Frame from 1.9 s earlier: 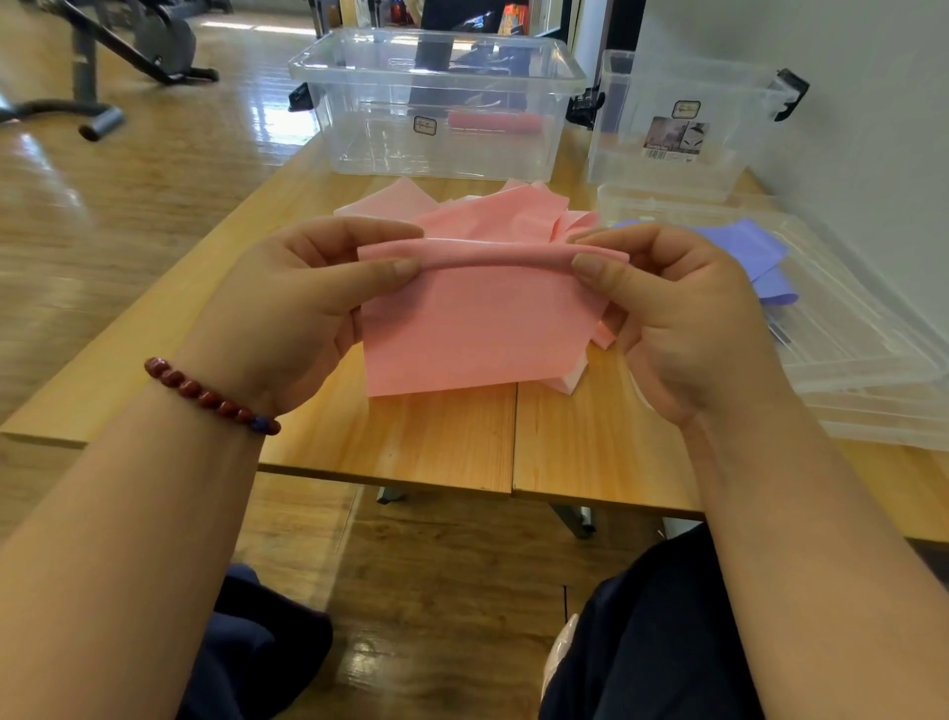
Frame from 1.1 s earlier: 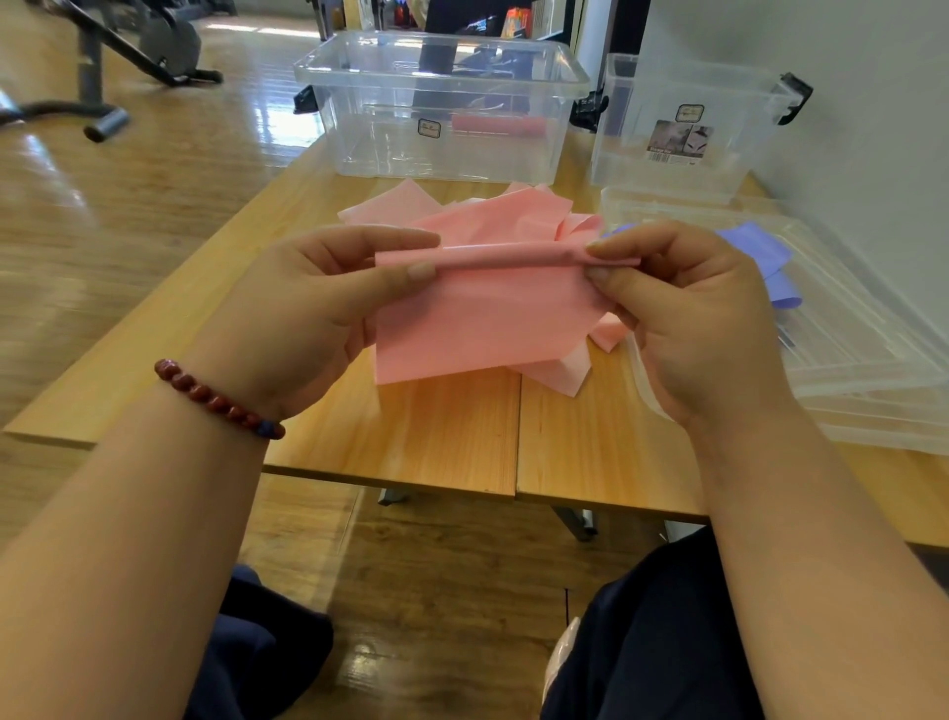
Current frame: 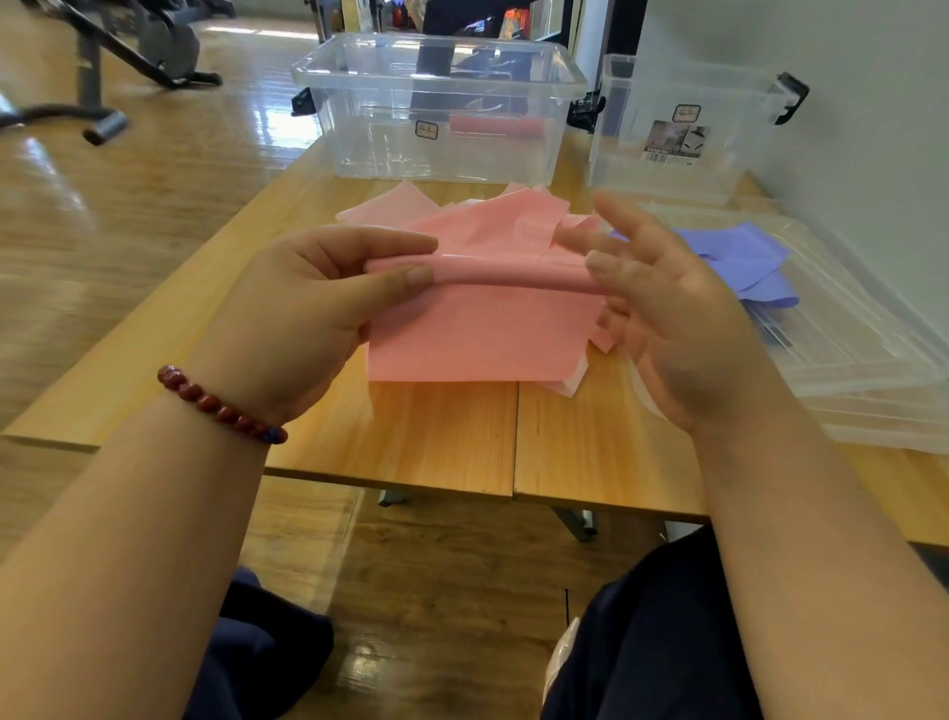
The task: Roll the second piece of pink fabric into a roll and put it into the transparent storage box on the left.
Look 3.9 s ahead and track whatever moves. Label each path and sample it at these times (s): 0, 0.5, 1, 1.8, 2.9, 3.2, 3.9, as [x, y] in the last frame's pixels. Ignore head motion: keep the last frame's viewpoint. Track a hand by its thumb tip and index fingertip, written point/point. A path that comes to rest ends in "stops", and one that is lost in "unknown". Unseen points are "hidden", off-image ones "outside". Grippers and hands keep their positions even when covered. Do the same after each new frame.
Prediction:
left hand: [436, 273]/[446, 249] [425, 286]/[443, 263] [438, 285]/[451, 272] [426, 287]/[438, 268] [422, 289]/[442, 261] [421, 287]/[452, 268] [431, 277]/[439, 236]
right hand: [577, 257]/[584, 199] [558, 285]/[564, 255] [579, 269]/[566, 240] [559, 277]/[552, 257] [553, 278]/[553, 248] stops

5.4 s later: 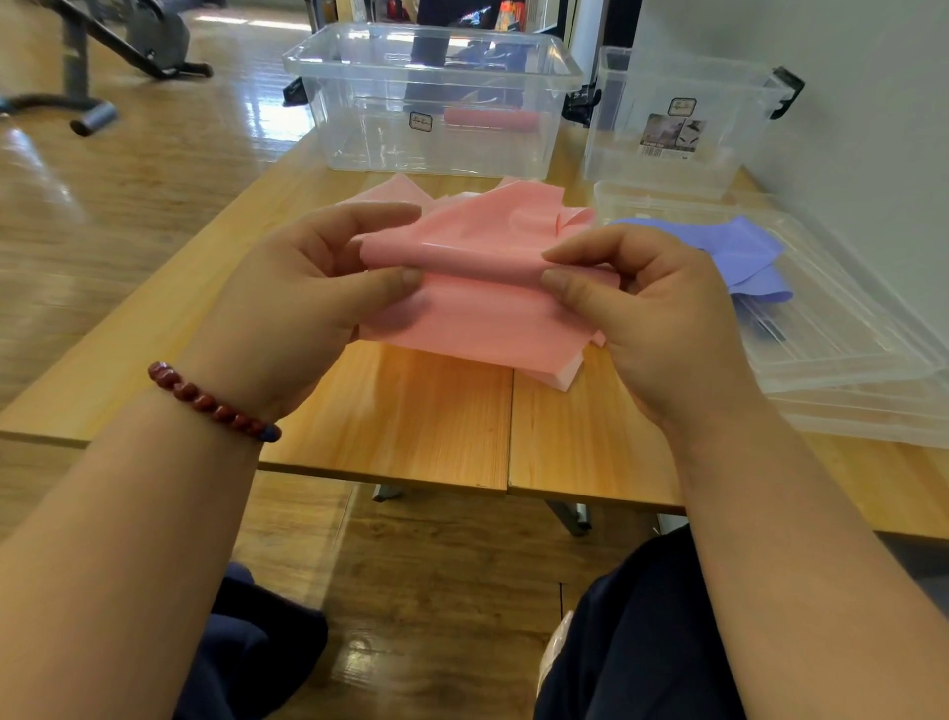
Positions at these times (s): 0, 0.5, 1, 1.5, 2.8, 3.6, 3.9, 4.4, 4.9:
left hand: [414, 273]/[426, 214] [433, 280]/[444, 259] [426, 290]/[438, 239] [464, 287]/[462, 246] [451, 271]/[451, 252] [445, 285]/[466, 262] [447, 274]/[460, 268] [458, 290]/[453, 253] [426, 277]/[457, 258]
right hand: [542, 271]/[544, 253] [544, 279]/[550, 257] [537, 282]/[544, 253] [535, 269]/[538, 228] [541, 280]/[535, 244] [562, 265]/[565, 238] [555, 269]/[555, 248] [547, 277]/[548, 254] [548, 282]/[546, 262]

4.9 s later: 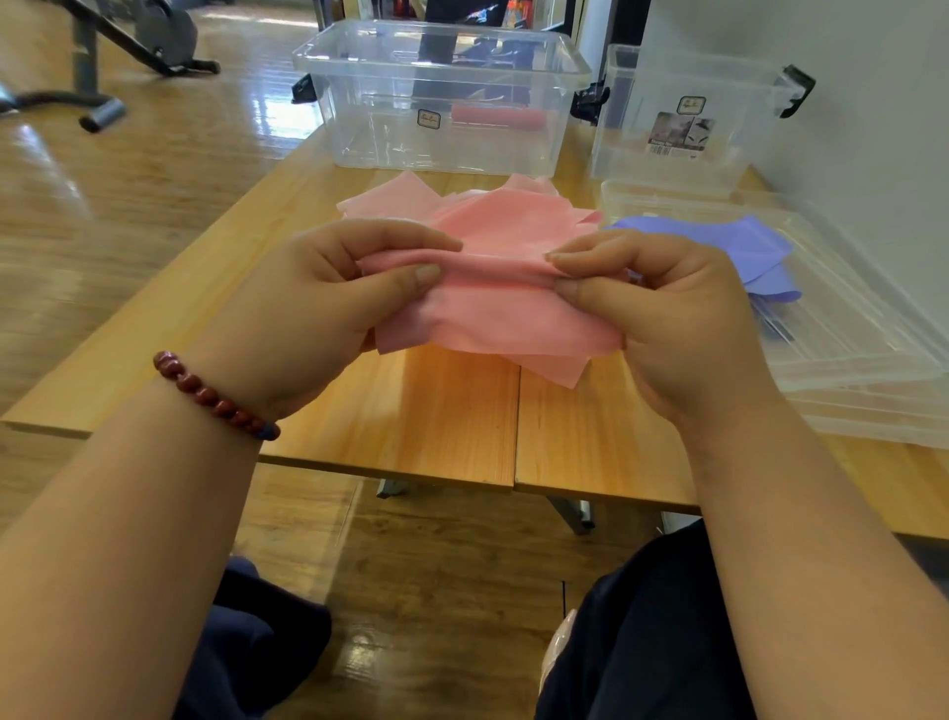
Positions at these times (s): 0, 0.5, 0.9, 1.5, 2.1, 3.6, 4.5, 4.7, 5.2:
left hand: [436, 273]/[467, 255] [436, 278]/[461, 263] [453, 277]/[463, 253] [433, 299]/[457, 261] [440, 282]/[453, 248] [441, 300]/[458, 261] [449, 291]/[468, 262] [450, 305]/[472, 263] [461, 287]/[466, 262]
right hand: [557, 280]/[556, 259] [550, 273]/[553, 251] [552, 273]/[549, 251] [569, 287]/[556, 257] [557, 273]/[550, 249] [547, 289]/[543, 259] [541, 286]/[538, 242] [543, 281]/[545, 250] [542, 287]/[549, 232]

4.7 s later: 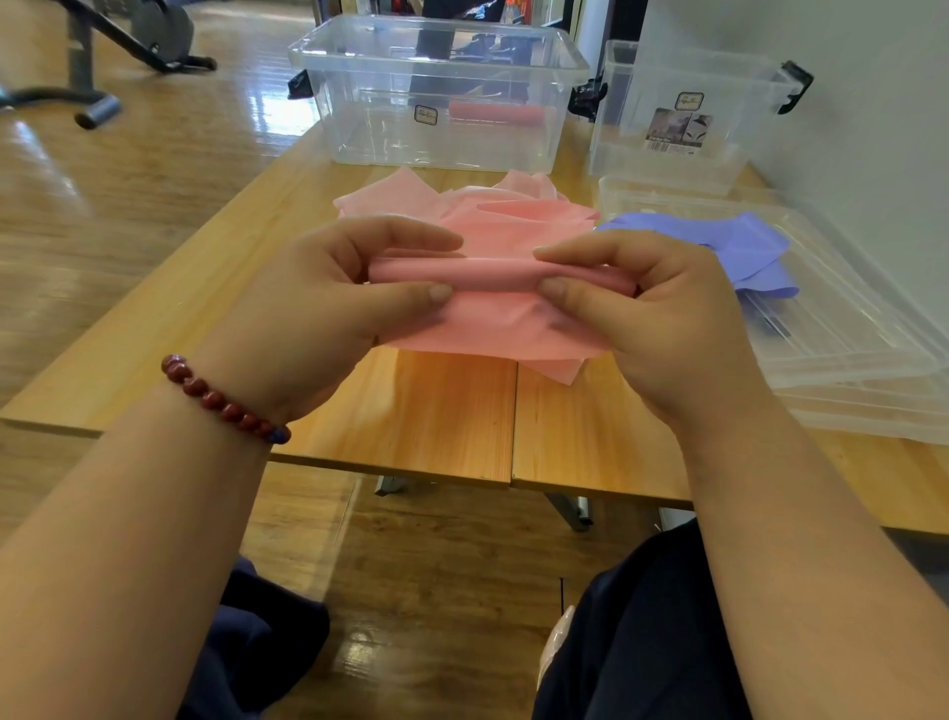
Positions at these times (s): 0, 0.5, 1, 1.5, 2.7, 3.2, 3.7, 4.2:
left hand: [446, 300]/[467, 259] [456, 283]/[462, 257] [468, 284]/[465, 267] [444, 296]/[455, 255] [446, 278]/[452, 243] [453, 271]/[460, 249] [459, 266]/[456, 233] [460, 267]/[461, 239]
right hand: [540, 276]/[541, 245] [538, 282]/[546, 227] [542, 282]/[556, 249] [541, 270]/[551, 247] [542, 261]/[557, 223] [543, 269]/[562, 237] [544, 269]/[559, 242] [532, 272]/[561, 198]

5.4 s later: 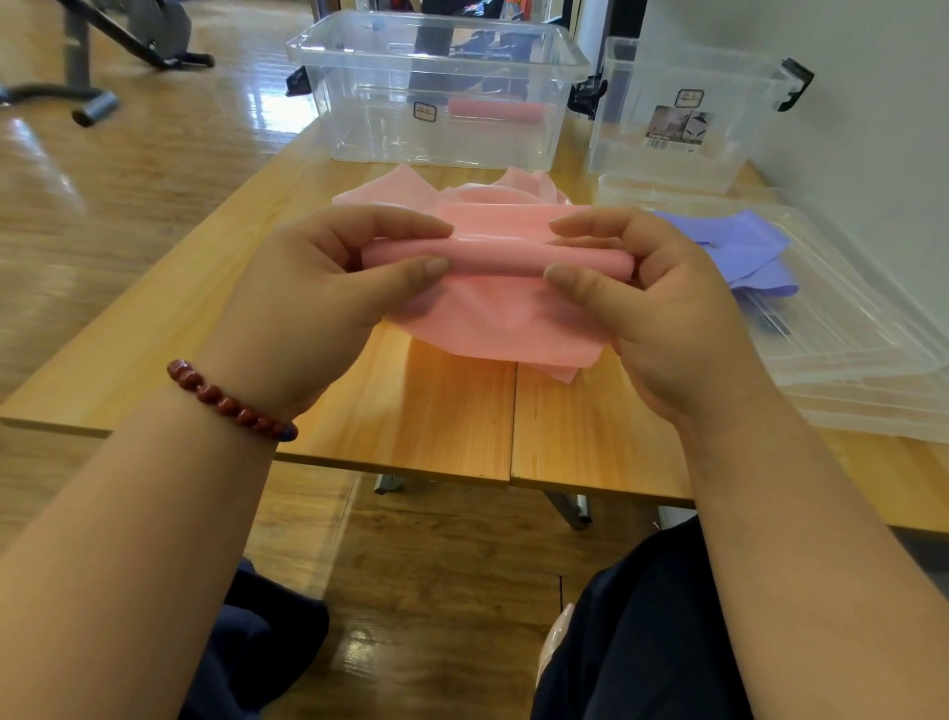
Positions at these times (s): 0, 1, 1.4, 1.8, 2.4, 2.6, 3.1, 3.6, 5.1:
left hand: [446, 262]/[451, 229] [457, 284]/[469, 251] [474, 273]/[468, 257] [457, 282]/[464, 248] [468, 272]/[457, 237] [457, 277]/[461, 247] [458, 270]/[470, 240] [463, 260]/[471, 238] [483, 279]/[481, 253]
right hand: [543, 269]/[554, 227] [543, 265]/[552, 246] [536, 283]/[547, 247] [541, 273]/[548, 249] [541, 272]/[545, 244] [541, 279]/[554, 253] [558, 275]/[570, 229] [561, 277]/[560, 249] [548, 290]/[556, 236]

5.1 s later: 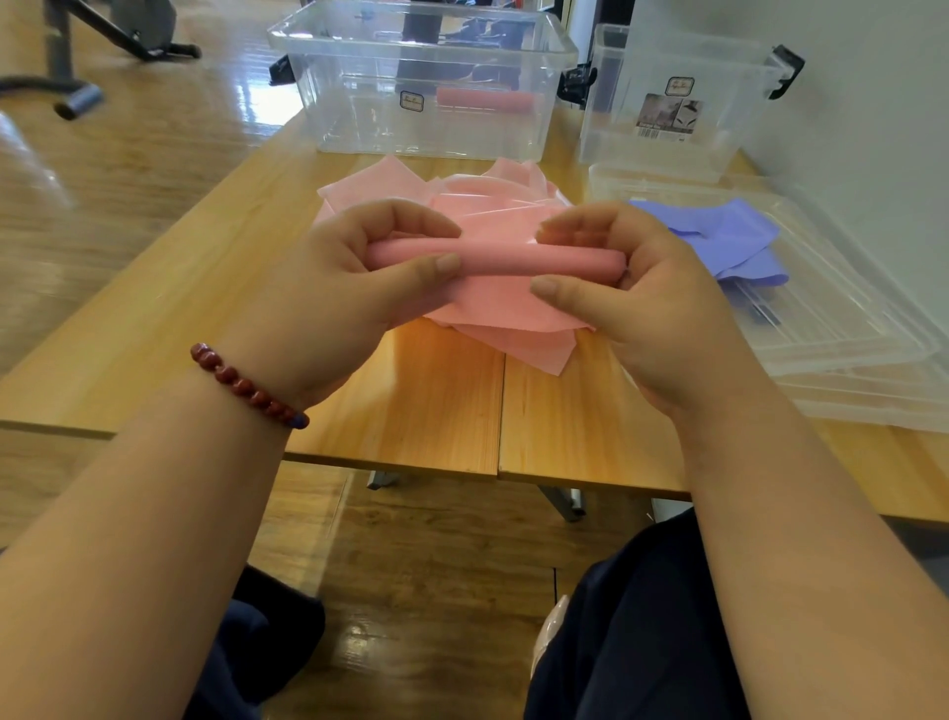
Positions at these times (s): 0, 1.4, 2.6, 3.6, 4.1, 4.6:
left hand: [464, 270]/[463, 244] [464, 274]/[482, 246] [459, 291]/[469, 257] [463, 268]/[468, 235] [464, 259]/[464, 223] [456, 271]/[464, 226]
right hand: [532, 281]/[540, 225] [535, 276]/[544, 233] [535, 278]/[543, 232] [542, 261]/[560, 228] [546, 255]/[558, 222] [547, 253]/[553, 226]

